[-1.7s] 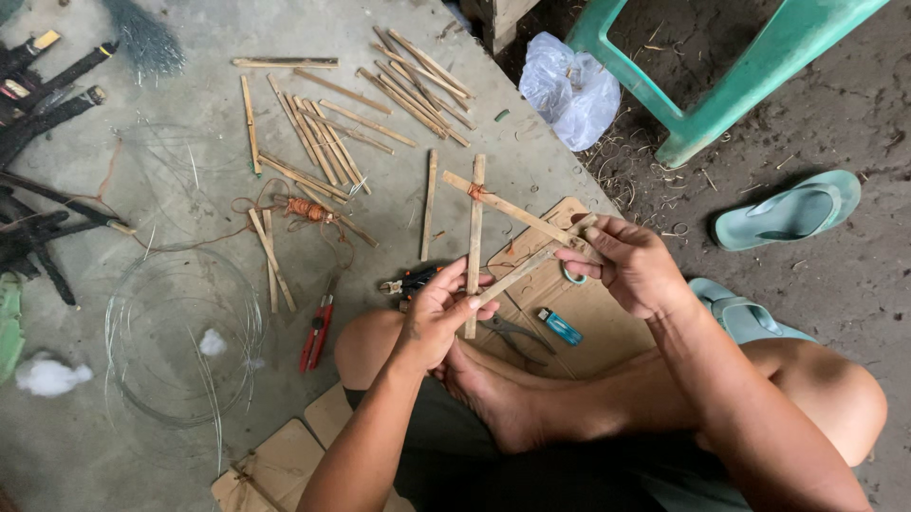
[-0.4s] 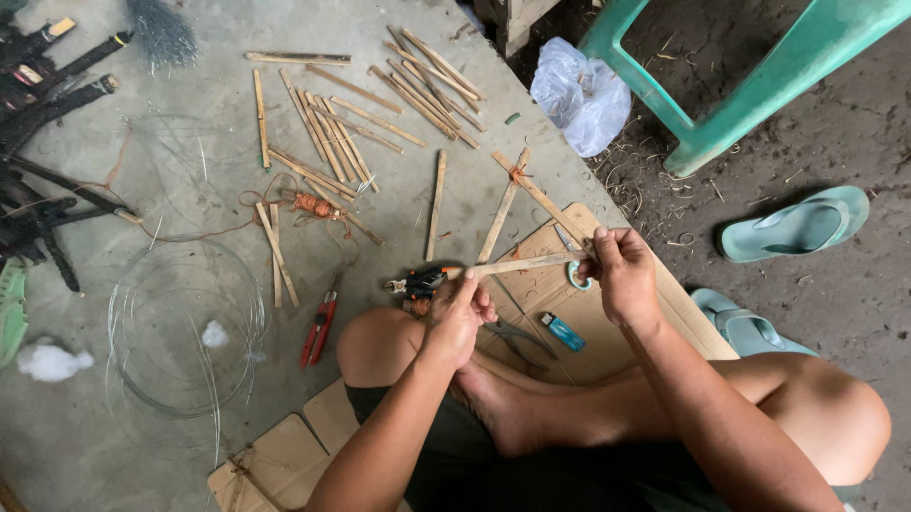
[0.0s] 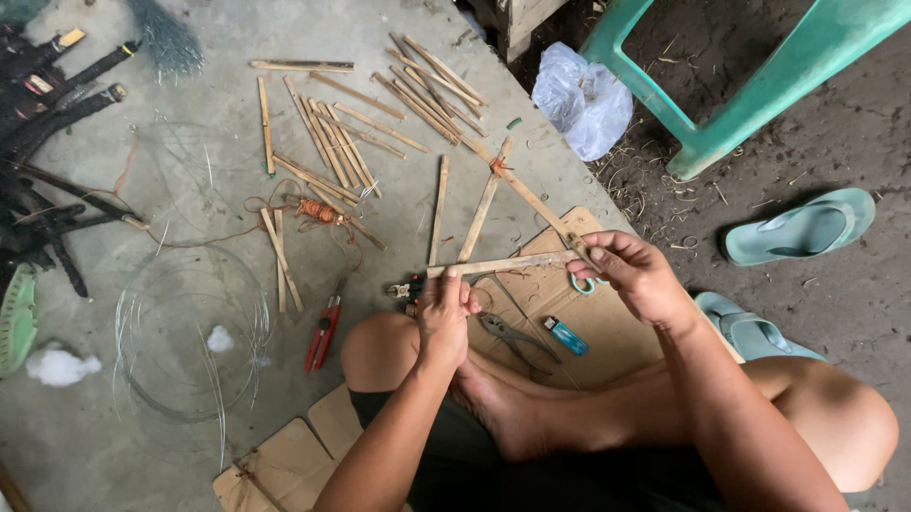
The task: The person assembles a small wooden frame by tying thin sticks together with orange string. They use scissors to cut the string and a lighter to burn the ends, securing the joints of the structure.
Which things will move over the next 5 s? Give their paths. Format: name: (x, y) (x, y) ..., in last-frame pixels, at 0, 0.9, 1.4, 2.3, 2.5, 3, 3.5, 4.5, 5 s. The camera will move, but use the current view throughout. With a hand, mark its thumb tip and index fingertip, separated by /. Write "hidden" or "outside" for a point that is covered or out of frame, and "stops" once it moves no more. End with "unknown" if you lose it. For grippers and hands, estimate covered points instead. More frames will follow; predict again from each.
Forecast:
pair of crossed wooden sticks tied with orange string: (500, 168) (501, 171) (500, 171) (498, 173) (498, 173) (496, 173) (497, 173) (503, 179) (599, 115)
flat wooden stick: (510, 263) (506, 266) (507, 265) (505, 267) (505, 267) (505, 268) (506, 268) (508, 271) (491, 281)
left hand: (453, 267)/(462, 276) (450, 263)/(459, 273) (449, 263)/(456, 272) (448, 266)/(455, 274) (448, 265)/(454, 276) (447, 267)/(454, 272) (452, 266)/(456, 277) (454, 268)/(458, 273) (436, 276)/(449, 263)
right hand: (600, 252)/(585, 242) (595, 258)/(581, 248) (595, 259)/(582, 247) (592, 260)/(578, 249) (592, 260)/(578, 249) (590, 260)/(576, 249) (591, 260)/(577, 249) (584, 265)/(571, 257) (630, 226)/(614, 231)

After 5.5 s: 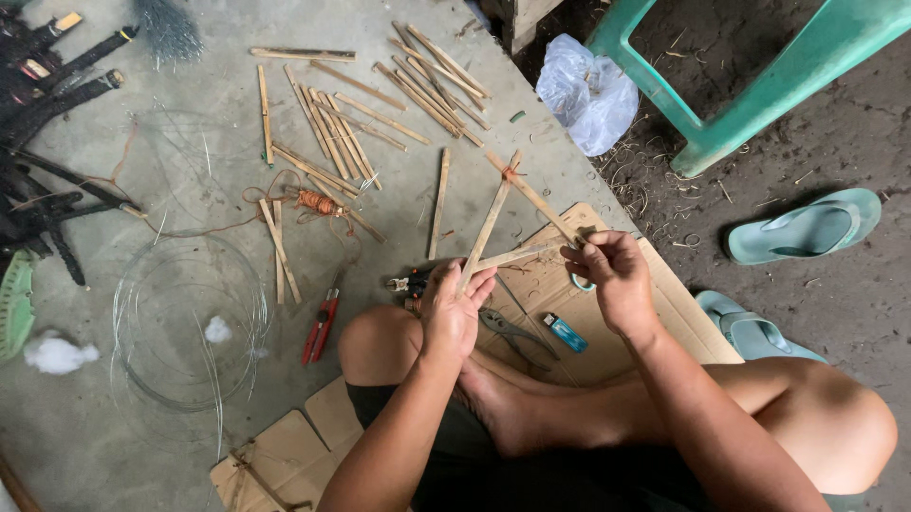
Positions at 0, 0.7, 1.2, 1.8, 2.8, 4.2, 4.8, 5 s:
pair of crossed wooden sticks tied with orange string: (510, 175) (496, 208) (498, 221) (482, 269) (477, 261) (396, 300) (457, 336) (455, 357)
flat wooden stick: (515, 256) (541, 285) (560, 287) (564, 294) (575, 303) (488, 258) (534, 264) (513, 280)
left hand: (451, 268)/(460, 263) (502, 308)/(505, 299) (519, 316)/(526, 306) (551, 335)/(546, 322) (538, 333)/(537, 325) (485, 321)/(487, 302) (445, 245)/(430, 218) (470, 270)/(484, 258)
right hand: (589, 249)/(593, 237) (612, 241)/(605, 219) (624, 228)/(607, 219) (595, 235)/(577, 239) (623, 217)/(595, 220) (494, 325)/(481, 306) (570, 323)/(551, 304) (565, 332)/(549, 313)

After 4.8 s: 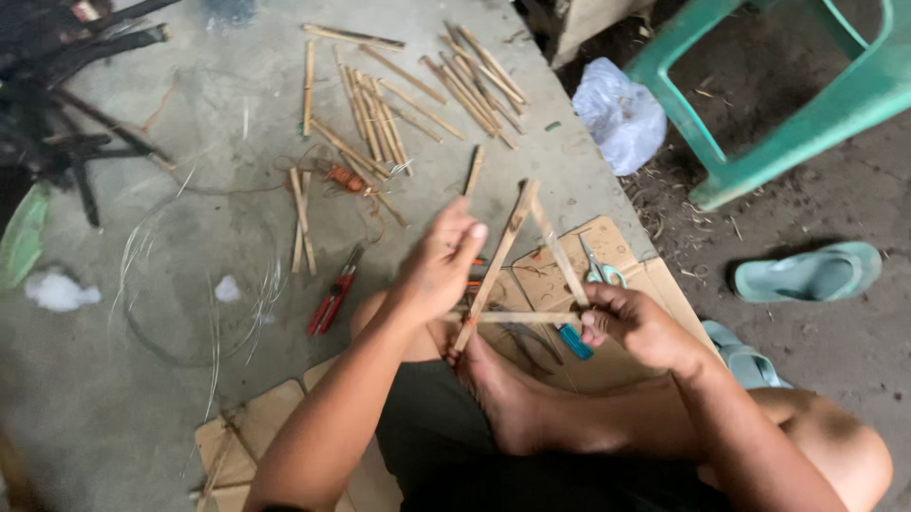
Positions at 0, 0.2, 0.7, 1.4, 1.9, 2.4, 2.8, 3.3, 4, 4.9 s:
pair of crossed wooden sticks tied with orange string: (473, 317) (469, 338) (435, 343) (465, 339) (475, 339) (519, 346) (522, 332) (462, 269) (469, 295) (468, 300)
flat wooden stick: (559, 256) (537, 269) (437, 264) (444, 258) (461, 255) (559, 269) (563, 249) (550, 253) (578, 242) (532, 317)
left hand: (482, 222)/(468, 194) (500, 251)/(513, 242) (352, 292)/(365, 284) (363, 293)/(371, 287) (387, 281)/(399, 275) (498, 265)/(503, 259) (494, 244)/(499, 236) (536, 201)/(535, 205) (509, 215)/(520, 204) (564, 273)/(541, 271)
right hand: (588, 318)/(570, 298) (580, 326)/(565, 307) (517, 249)/(508, 242) (526, 233)/(521, 231) (549, 245)/(545, 241) (637, 276)/(632, 267) (646, 257)/(642, 248) (575, 331)/(559, 303) (592, 294)/(582, 281) (619, 258)/(611, 231)

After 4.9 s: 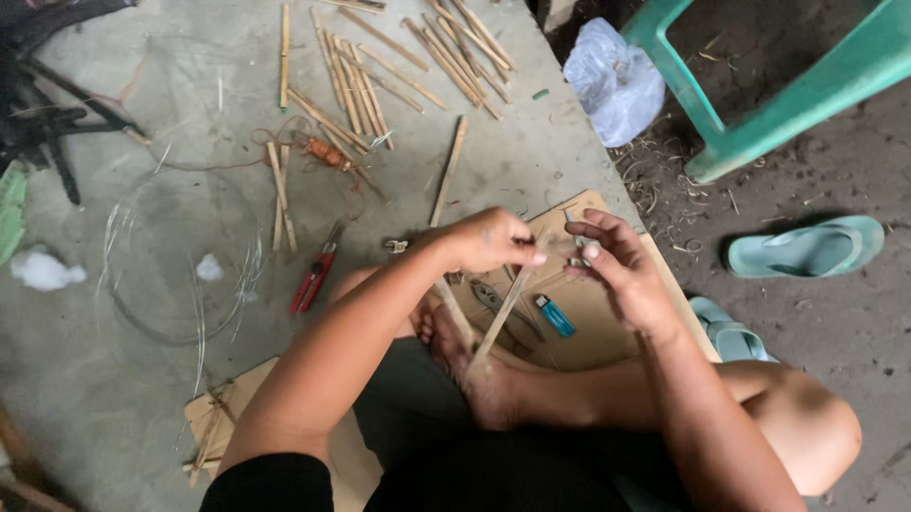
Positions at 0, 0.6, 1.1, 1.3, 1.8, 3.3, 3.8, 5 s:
pair of crossed wooden sticks tied with orange string: (443, 289) (537, 160) (553, 140) (543, 137) (517, 138) (509, 148) (531, 151) (516, 148)
flat wooden stick: (507, 306) (541, 226) (529, 228) (522, 233) (512, 236) (509, 242) (516, 257) (519, 242)
left hand: (539, 261)/(518, 259) (465, 211)/(435, 179) (475, 217)/(491, 214) (461, 215)/(479, 207) (455, 221)/(465, 223) (457, 229)/(464, 226) (465, 227)/(480, 224) (473, 243)/(484, 222)
right hand: (591, 246)/(584, 218) (639, 220)/(629, 230) (615, 235)/(608, 246) (609, 233)/(607, 238) (594, 241)/(578, 240) (587, 237)/(570, 240) (606, 238)/(591, 235) (617, 227)/(597, 216)

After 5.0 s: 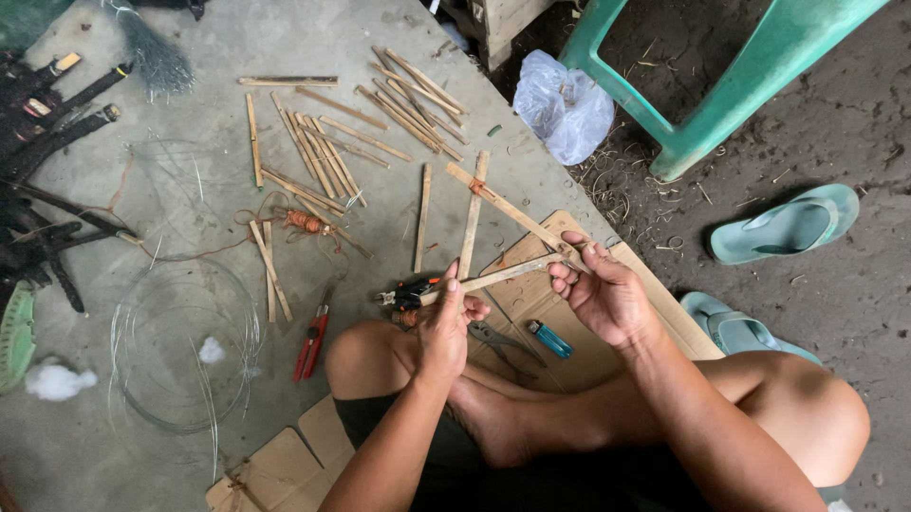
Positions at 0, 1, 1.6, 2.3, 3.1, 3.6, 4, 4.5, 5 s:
left hand: (454, 284)/(463, 261) (436, 271)/(438, 270) (443, 276)/(444, 280) (449, 280)/(445, 281) (449, 271)/(451, 260) (444, 280)/(451, 267) (450, 280)/(460, 273) (452, 285)/(445, 277) (454, 292)/(449, 288)
right hand: (589, 247)/(568, 239) (576, 264)/(568, 254) (584, 260)/(564, 241) (587, 257)/(571, 244) (585, 260)/(577, 254) (577, 258)/(587, 251) (584, 257)/(570, 249) (578, 257)/(575, 249) (578, 264)/(576, 242)

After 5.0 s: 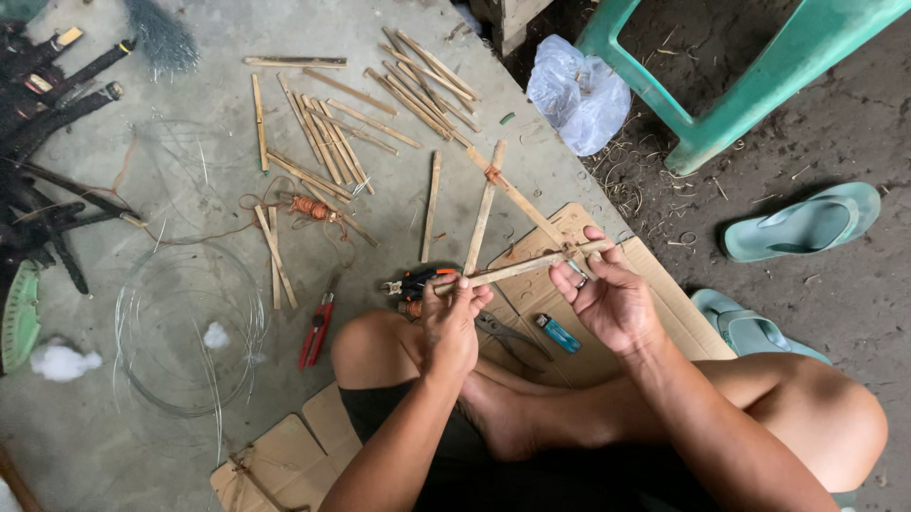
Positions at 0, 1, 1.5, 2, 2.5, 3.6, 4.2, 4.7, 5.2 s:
pair of crossed wooden sticks tied with orange string: (494, 175) (484, 177) (487, 175) (477, 181) (463, 188) (465, 188) (452, 216) (468, 222) (474, 226)
flat wooden stick: (522, 267) (512, 263) (514, 266) (512, 266) (514, 264) (526, 260) (535, 263) (550, 266) (551, 274)
left hand: (463, 281)/(458, 277) (455, 274)/(470, 265) (453, 278)/(462, 267) (456, 284)/(463, 273) (451, 286)/(470, 282) (453, 289)/(470, 288) (478, 303)/(494, 294) (508, 310)/(511, 308) (504, 318)/(517, 311)
right hand: (591, 255)/(589, 233) (585, 254)/(579, 233) (587, 256)/(584, 238) (584, 249)/(572, 230) (590, 246)/(575, 231) (594, 241)/(569, 229) (596, 238)/(578, 227) (608, 232)/(612, 198) (610, 226)/(604, 198)

